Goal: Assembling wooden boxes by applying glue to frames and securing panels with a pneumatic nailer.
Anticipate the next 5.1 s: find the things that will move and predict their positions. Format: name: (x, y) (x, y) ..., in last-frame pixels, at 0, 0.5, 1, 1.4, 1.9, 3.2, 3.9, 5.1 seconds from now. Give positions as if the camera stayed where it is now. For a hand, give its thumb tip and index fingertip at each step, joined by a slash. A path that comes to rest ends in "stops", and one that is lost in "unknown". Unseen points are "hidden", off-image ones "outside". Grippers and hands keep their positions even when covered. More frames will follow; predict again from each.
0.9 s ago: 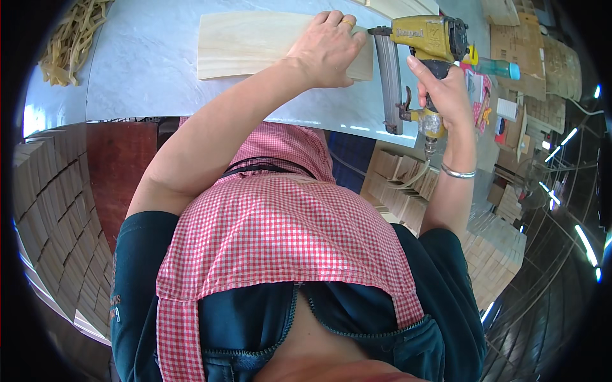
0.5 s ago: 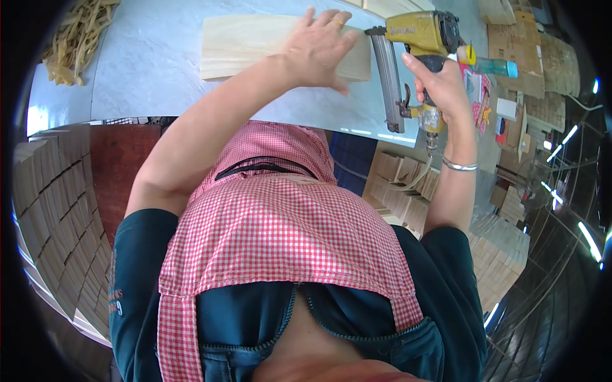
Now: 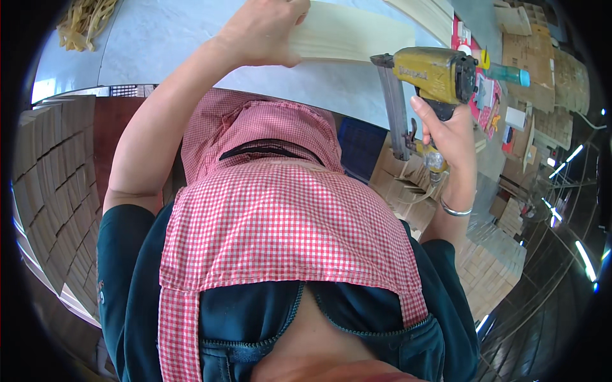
light wooden box: (339, 33) (349, 34) (317, 31) (325, 27) (310, 22) (314, 34) (333, 39) (213, 15)
yellow pneumatic nail gun: (430, 86) (425, 88) (380, 79) (353, 70) (325, 40) outside (414, 6) (457, 120)
left hand: (295, 47)/(291, 23) (302, 53)/(297, 27) (274, 58)/(275, 25) (289, 58)/(294, 23) (290, 58)/(284, 21) (294, 62)/(262, 38) (337, 56)/(344, 25) (183, 64)/(167, 40)
right hand: (416, 99)/(420, 108) (407, 104)/(410, 112) (380, 103)/(385, 108) (355, 103)/(362, 101) (346, 78)/(356, 79) (357, 23)/(371, 32) (414, 38)/(421, 47) (446, 126)/(458, 128)

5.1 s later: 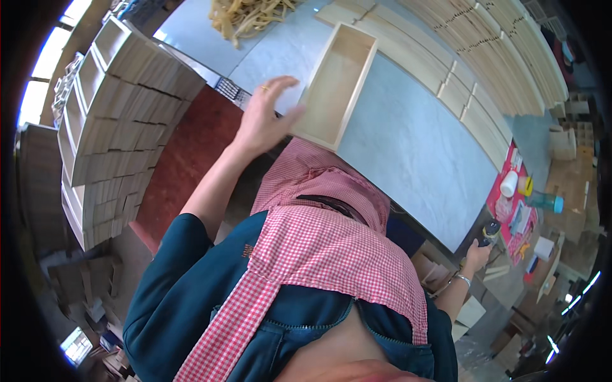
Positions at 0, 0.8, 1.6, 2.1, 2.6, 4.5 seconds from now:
light wooden box: (337, 86) (61, 164) hidden hidden hidden hidden
small pink rag: (503, 207) (503, 207) (503, 207) (503, 207) (496, 203) (451, 199)
left hand: (301, 111)/(296, 85) (76, 160)/(71, 146) (79, 194)/(79, 190) (82, 178)/(81, 178) (158, 177)/(165, 183) (217, 146)/(219, 158)
right hand: (477, 241)/(488, 245) (482, 198)/(485, 198) (472, 175)/(484, 173) (472, 183)/(483, 181) (492, 191)/(493, 193) (433, 197)/(448, 185)

